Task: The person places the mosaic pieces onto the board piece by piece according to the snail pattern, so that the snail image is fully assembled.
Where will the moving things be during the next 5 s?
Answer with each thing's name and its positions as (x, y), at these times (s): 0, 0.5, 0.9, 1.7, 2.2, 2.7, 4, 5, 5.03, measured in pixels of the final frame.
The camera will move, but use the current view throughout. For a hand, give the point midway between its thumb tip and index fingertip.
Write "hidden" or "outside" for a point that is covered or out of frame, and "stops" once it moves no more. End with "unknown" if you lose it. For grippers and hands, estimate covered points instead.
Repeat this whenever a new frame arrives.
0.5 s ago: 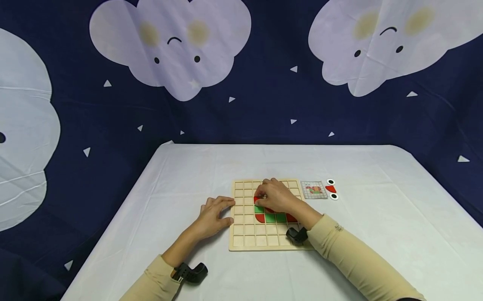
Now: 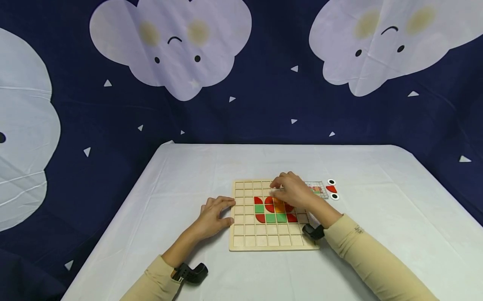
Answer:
red quarter-circle mosaic piece: (331, 189) (331, 189) (331, 189) (331, 189) (330, 188) (331, 191) (250, 194) (249, 200) (249, 200)
right hand: (272, 192) (326, 183) (341, 188) (336, 189) (331, 188) (335, 192) (254, 196) (251, 203) (251, 202)

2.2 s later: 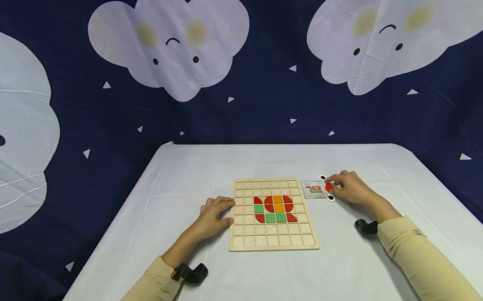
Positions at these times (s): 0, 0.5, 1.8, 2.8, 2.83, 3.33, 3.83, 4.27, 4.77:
red quarter-circle mosaic piece: (329, 187) (330, 190) (250, 194) (248, 200) stops
right hand: (331, 187) (335, 191) (253, 195) (250, 203) (251, 202) (274, 189) (318, 187) (330, 196) (332, 198)

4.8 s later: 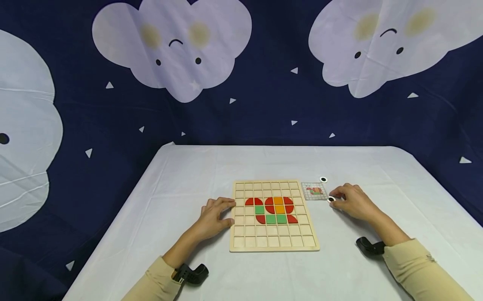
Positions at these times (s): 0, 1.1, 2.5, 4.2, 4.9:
round white eye piece with black dot: (331, 199) (303, 189) (258, 192) stops
right hand: (332, 200) (304, 190) (258, 193) (324, 175) (326, 180)

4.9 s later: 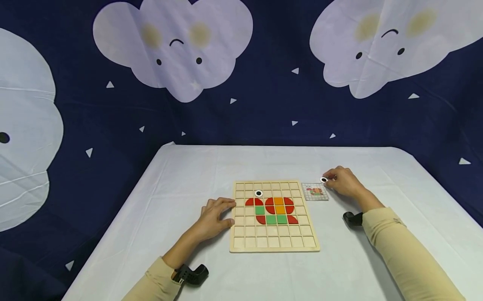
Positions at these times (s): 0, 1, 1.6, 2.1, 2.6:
round white eye piece with black dot: (324, 180) (292, 180) (250, 189) (248, 192) (249, 193)
right hand: (326, 180) (294, 181) (250, 192) stops

